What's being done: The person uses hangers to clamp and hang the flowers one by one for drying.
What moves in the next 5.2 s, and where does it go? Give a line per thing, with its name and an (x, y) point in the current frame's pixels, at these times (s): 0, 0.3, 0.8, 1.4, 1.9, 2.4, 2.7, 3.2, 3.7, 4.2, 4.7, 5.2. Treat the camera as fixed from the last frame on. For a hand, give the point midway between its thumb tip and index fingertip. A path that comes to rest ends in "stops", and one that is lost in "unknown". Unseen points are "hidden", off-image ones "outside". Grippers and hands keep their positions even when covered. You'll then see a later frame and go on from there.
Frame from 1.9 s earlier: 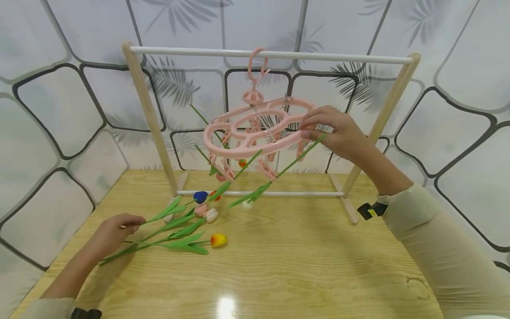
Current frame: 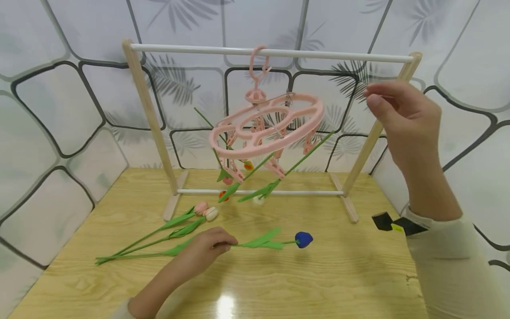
blue artificial tulip: (249, 245) (262, 237) (271, 226) (275, 221) (281, 215) (285, 206) (286, 209) (284, 214) (283, 217) (282, 220) stops
left hand: (234, 247) (247, 238) (261, 228) (269, 221) (275, 219) (283, 218) stops
right hand: (362, 98) (331, 164) (270, 219) (270, 220) (280, 217) (287, 210) (286, 210) (283, 211) (285, 208) (291, 202) (324, 178) (331, 118)

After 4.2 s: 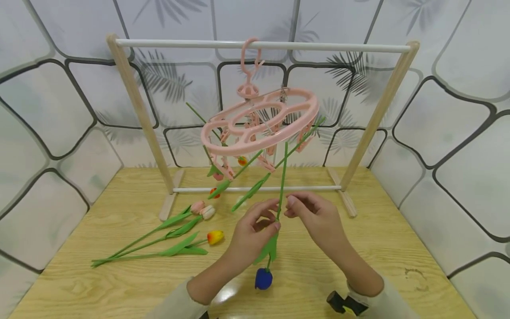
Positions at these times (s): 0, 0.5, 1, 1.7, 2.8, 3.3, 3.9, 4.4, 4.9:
pink round clip hanger: (260, 121) (260, 121) (260, 121) (254, 122) (250, 124) (251, 125) (254, 124) (257, 122) (258, 123)
blue artificial tulip: (278, 218) (278, 219) (279, 220) (281, 223) (281, 225) (282, 226) (281, 224) (268, 207) (265, 205)
left hand: (280, 212) (280, 213) (281, 214) (284, 219) (285, 220) (286, 223) (284, 222) (276, 200) (275, 198)
right hand: (287, 200) (320, 175) (326, 112) (306, 118) (261, 137) (246, 135) (254, 128) (270, 152) (258, 156)

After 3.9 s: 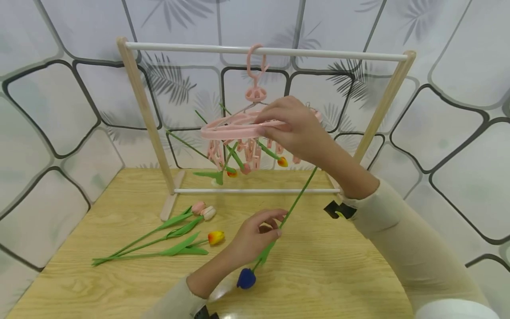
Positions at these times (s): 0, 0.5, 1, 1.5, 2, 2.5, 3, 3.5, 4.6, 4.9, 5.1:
blue artificial tulip: (282, 223) (270, 206) (267, 204) (256, 191) (251, 184) (254, 181) (258, 178) (255, 177) (252, 173) (248, 170) (243, 168)
left hand: (285, 221) (277, 199) (276, 197) (265, 183) (261, 173) (266, 170) (269, 168) (270, 166) (263, 163) (257, 158) (253, 157)
right hand: (258, 129) (273, 152) (261, 157) (264, 155) (268, 147) (267, 148) (266, 150) (267, 151) (277, 138) (290, 125) (293, 123)

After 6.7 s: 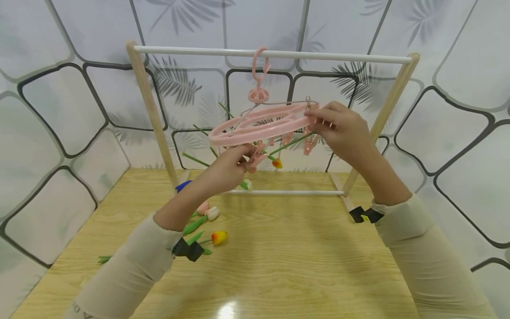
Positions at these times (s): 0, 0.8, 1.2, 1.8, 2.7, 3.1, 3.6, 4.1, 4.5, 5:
blue artificial tulip: (245, 162) (263, 170) (270, 173) (264, 172) stops
pink artificial tulip: hidden (161, 230) (161, 230) (161, 230) (161, 230) (161, 230) (161, 228) (163, 225) (181, 233) (230, 236)
left hand: (253, 161) (263, 168) (264, 165) (233, 200) (156, 224) (155, 232) (153, 232) (154, 230) (177, 236) (220, 239)
right hand: (306, 121) (311, 120) (303, 128) (300, 132) (297, 134) stops

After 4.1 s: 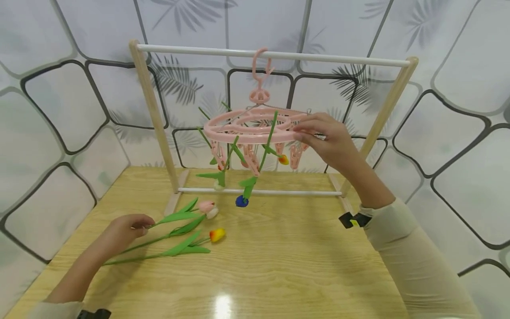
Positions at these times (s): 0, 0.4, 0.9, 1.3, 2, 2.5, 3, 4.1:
pink artificial tulip: (163, 222) (180, 230) (228, 234) (248, 228) (272, 209) (274, 204) (281, 202) (278, 196)
left hand: (152, 228) (176, 234) (218, 238) (241, 231) (265, 214) (268, 209) (274, 211) (278, 198)
right hand: (295, 135) (295, 134) (293, 135) (295, 134) (295, 187) (271, 208) (278, 207) (279, 196)

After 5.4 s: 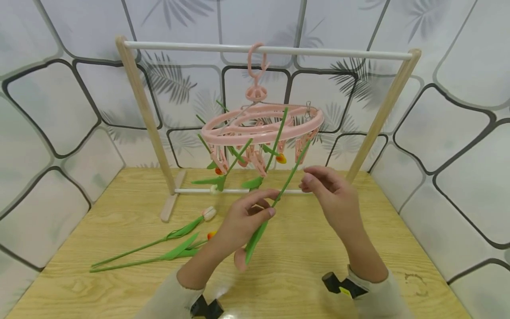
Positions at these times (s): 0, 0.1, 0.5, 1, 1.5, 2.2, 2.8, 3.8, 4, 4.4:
pink artificial tulip: (274, 205) (274, 205) (275, 206) (277, 211) (279, 213) (279, 214) (278, 216) (278, 220) (278, 220) (274, 213)
left hand: (278, 201) (278, 201) (280, 203) (282, 207) (284, 209) (284, 211) (282, 214) (283, 217) (283, 217) (280, 209)
right hand: (304, 175) (312, 166) (322, 139) (309, 126) (290, 134) (266, 137) (304, 126) (275, 160) stops

